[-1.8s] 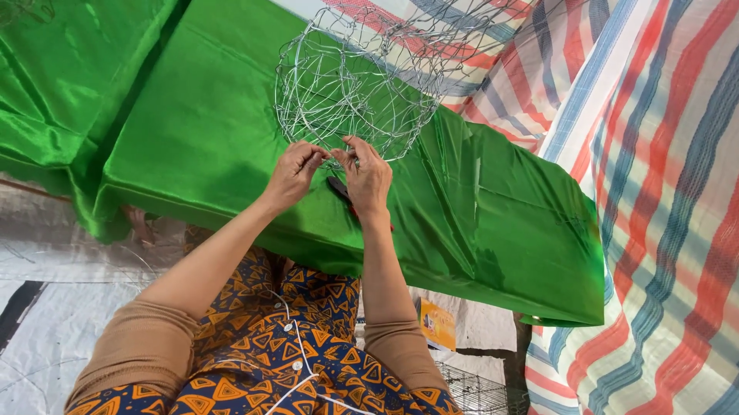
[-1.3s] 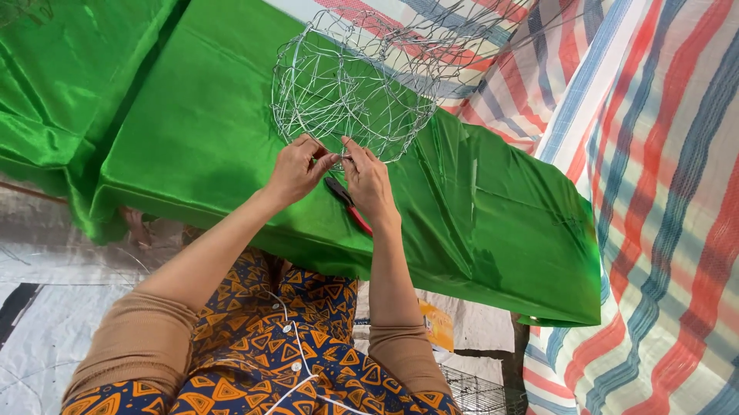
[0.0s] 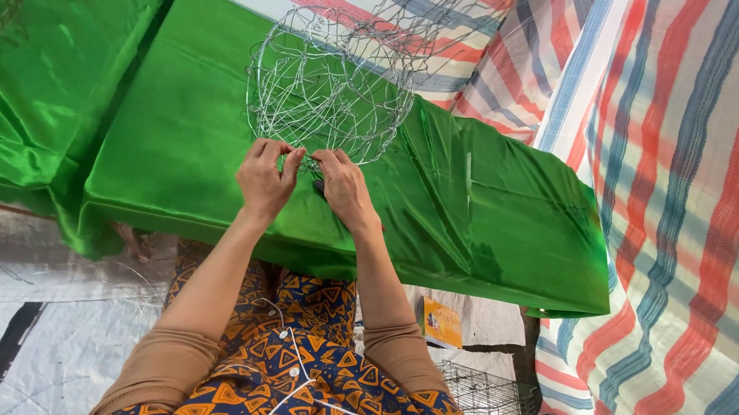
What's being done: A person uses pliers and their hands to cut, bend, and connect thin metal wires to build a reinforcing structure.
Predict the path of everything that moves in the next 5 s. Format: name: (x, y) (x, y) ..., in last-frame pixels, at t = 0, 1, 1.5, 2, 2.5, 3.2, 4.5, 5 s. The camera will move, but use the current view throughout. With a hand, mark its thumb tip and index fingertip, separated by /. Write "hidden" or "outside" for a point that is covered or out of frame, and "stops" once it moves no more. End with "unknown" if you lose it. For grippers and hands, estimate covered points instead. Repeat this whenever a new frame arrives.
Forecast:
silver wire mesh basket frame: (333, 85) (333, 89) (334, 90) (341, 94) (350, 92) (345, 97) (340, 92) (334, 92)
left hand: (303, 148)/(291, 154) (277, 133)/(284, 135) (286, 135)/(284, 147) (349, 126)/(341, 125) (351, 116)/(336, 123) (324, 113)/(320, 111) (345, 97)/(325, 101) (348, 102)/(330, 96)
right hand: (321, 161)/(311, 155) (321, 162)/(319, 151) (325, 159)/(322, 151) (323, 159)/(323, 159) (348, 138)/(364, 128) (349, 140)/(358, 138) (350, 147)/(364, 125) (375, 104)/(388, 70)

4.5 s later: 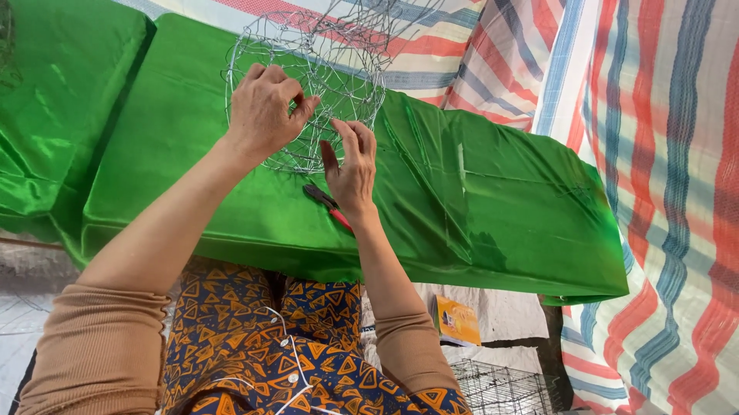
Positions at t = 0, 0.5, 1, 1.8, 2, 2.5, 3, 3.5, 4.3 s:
left hand: (314, 97)/(295, 103) (317, 101)/(298, 97) (321, 90)/(323, 62) (329, 112)/(328, 81) (332, 108)/(324, 76) (330, 90)/(335, 77) (337, 86)/(330, 79) (349, 71)/(355, 70) (349, 79)/(350, 75)
right hand: (325, 145)/(334, 121) (341, 98)/(349, 64) (348, 94)/(351, 71) (345, 100)/(349, 53) (345, 94)/(348, 49) (364, 90)/(371, 69) (369, 65)/(373, 72) (386, 61)/(379, 73) (379, 72)/(382, 69)

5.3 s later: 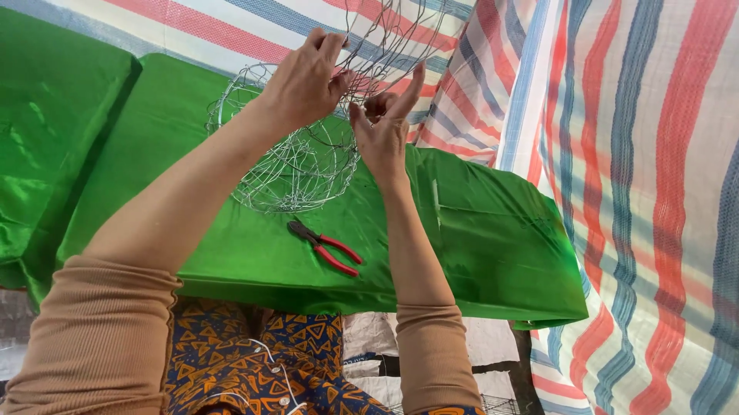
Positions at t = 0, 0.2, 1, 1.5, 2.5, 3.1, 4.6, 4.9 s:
silver wire mesh basket frame: (298, 129) (294, 130) (283, 136) (281, 138) (271, 129) (271, 126) (284, 138) (291, 141)
left hand: (345, 70)/(340, 42) (339, 57)/(327, 55) (339, 84)/(320, 61) (342, 85)/(323, 58) (335, 100)/(329, 57) (309, 103)/(306, 92) (355, 131)/(360, 130) (343, 167)/(349, 162)
right hand: (352, 106)/(423, 68) (367, 112)/(423, 69) (356, 93)/(362, 72) (358, 107)/(357, 98) (380, 63)/(382, 60) (331, 104)/(331, 89) (384, 83)/(419, 53) (388, 77)/(400, 64)

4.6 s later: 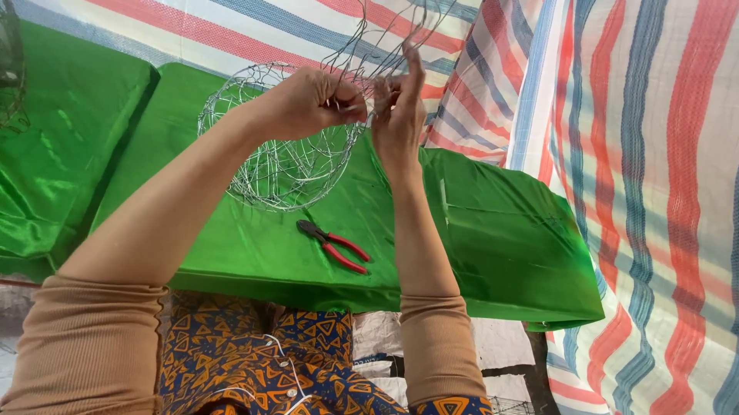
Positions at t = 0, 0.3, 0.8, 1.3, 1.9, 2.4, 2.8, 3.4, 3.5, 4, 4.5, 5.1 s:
silver wire mesh basket frame: (286, 131) (294, 134) (299, 136) (300, 137) (290, 137) (319, 173) (324, 170) (317, 162) (316, 160) (275, 139) (253, 143) (255, 139)
left hand: (354, 123)/(358, 122) (342, 156)/(348, 152) (335, 121)/(342, 109) (331, 117)/(335, 106) (318, 91)/(332, 72) (345, 123)/(362, 106) (334, 132)/(322, 82) (338, 113)/(335, 70) (335, 99)/(323, 65) (280, 64)/(266, 48) (276, 97)/(263, 95) (287, 100)/(283, 98)
right hand: (380, 76)/(411, 45) (385, 71)/(395, 58) (364, 77)/(375, 58) (381, 84)/(379, 79) (382, 77)/(388, 60) (349, 30)/(356, 18) (373, 39)/(366, 31) (369, 97)/(370, 79) (362, 98)/(357, 90) (340, 83)/(339, 78) (300, 106)/(291, 90) (312, 102)/(300, 69)

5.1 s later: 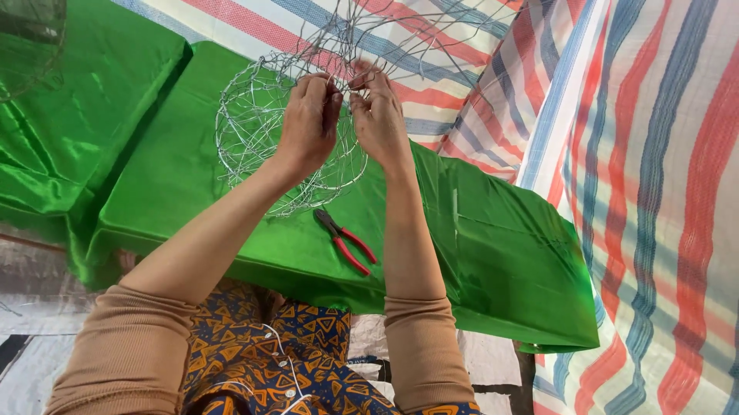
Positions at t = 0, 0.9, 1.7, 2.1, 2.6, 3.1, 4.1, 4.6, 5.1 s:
silver wire mesh basket frame: (298, 129) (307, 129) (308, 133) (309, 131) (309, 133) (305, 137) (317, 146) (322, 149) (314, 149)
left hand: (337, 96)/(333, 94) (339, 97)/(340, 100) (337, 99)/(342, 105) (343, 97)/(341, 101) (342, 87)/(340, 90) (394, 78)/(383, 67) (361, 82)/(321, 18) (348, 72)/(291, 22) (361, 80)/(323, 16)
right hand: (359, 101)/(353, 67) (359, 103)/(369, 77) (355, 113)/(368, 106) (360, 110)/(375, 77) (357, 118)/(373, 65) (370, 89)/(368, 83) (355, 93)/(352, 66) (356, 81)/(353, 70) (350, 82)/(347, 75)

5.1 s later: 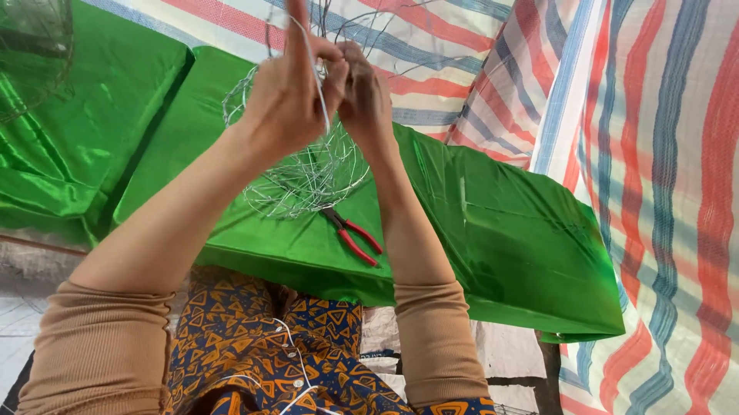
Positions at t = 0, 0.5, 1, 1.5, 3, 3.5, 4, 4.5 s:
silver wire mesh basket frame: (300, 136) (296, 133) (292, 134) (292, 135) (307, 138) (290, 131) stops
left hand: (342, 62)/outside (344, 65)/outside (352, 87)/(260, 9) (350, 92)/(250, 15) (313, 62)/(309, 78) (320, 47)/(308, 75) (313, 65)/(298, 79) (311, 62)/(301, 71)
right hand: (333, 67)/(330, 61) (336, 60)/(366, 11) (332, 18)/(316, 9) (322, 46)/(322, 67) (370, 57)/(368, 47) (335, 75)/(340, 66) (319, 74)/(324, 49) (328, 63)/(330, 56)

